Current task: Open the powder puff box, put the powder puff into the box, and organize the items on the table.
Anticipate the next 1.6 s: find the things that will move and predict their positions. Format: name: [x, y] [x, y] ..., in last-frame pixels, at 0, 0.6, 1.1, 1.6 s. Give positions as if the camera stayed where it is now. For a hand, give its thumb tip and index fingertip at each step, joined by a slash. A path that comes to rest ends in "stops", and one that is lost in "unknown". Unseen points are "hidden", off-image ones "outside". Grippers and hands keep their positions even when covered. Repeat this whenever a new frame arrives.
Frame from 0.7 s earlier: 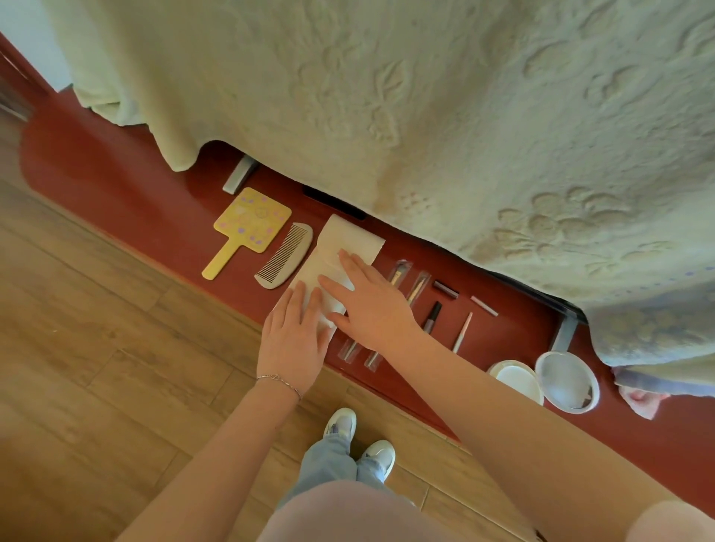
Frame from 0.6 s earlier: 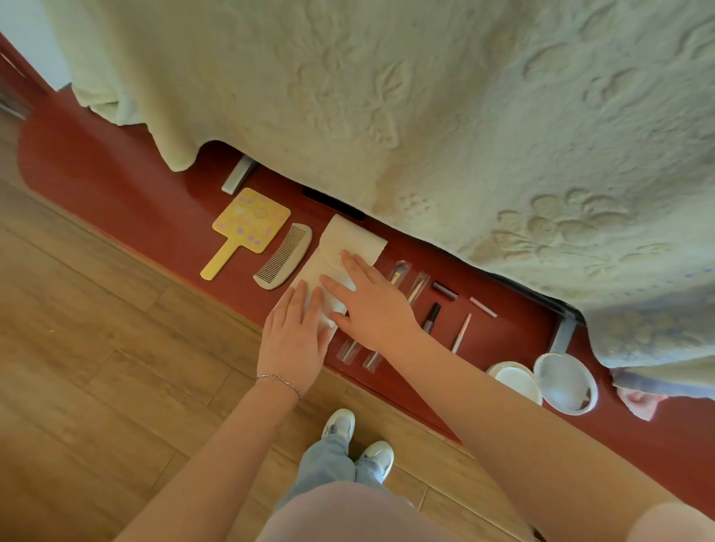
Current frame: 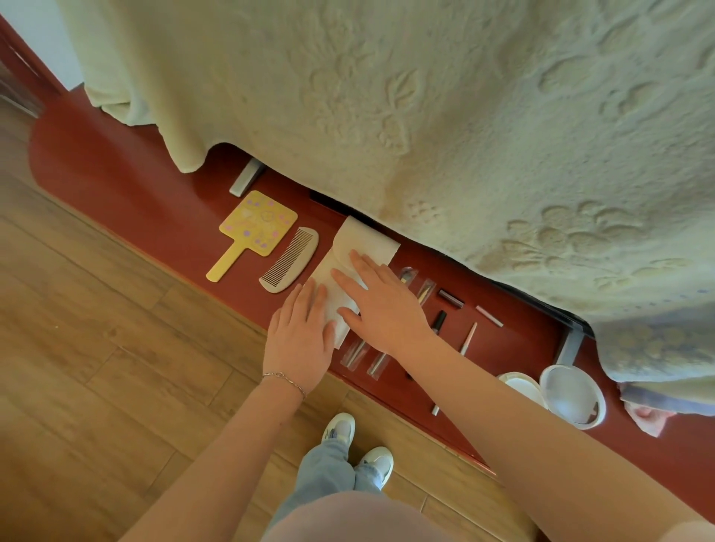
left hand: [330, 318]/[320, 292] [287, 300]/[287, 270] [257, 278]/[233, 251] [264, 279]/[238, 250]
right hand: [342, 311]/[339, 275] [292, 287]/[288, 254] [296, 284]/[294, 255] [297, 283]/[296, 253]

